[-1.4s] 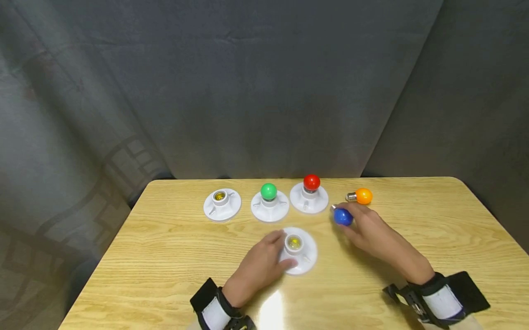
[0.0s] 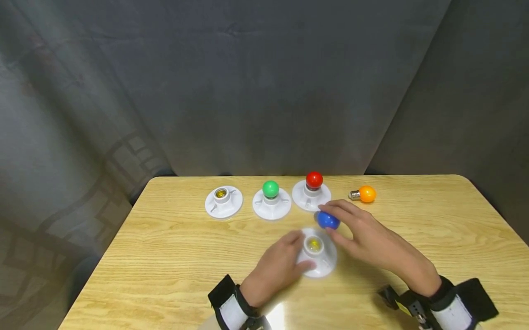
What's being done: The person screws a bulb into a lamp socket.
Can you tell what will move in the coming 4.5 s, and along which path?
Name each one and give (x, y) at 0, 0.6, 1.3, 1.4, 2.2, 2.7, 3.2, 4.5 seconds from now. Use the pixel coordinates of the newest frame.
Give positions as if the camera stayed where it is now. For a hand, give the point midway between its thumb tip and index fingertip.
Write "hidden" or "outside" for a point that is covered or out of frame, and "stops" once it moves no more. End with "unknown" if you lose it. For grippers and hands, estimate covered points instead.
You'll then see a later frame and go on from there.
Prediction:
blue light bulb: (328, 219) (327, 219) (326, 220) (325, 221) (318, 233) (317, 237) (314, 238) (314, 240)
right hand: (327, 222) (327, 221) (326, 223) (325, 224) (316, 236) (314, 239) (312, 240) (314, 243)

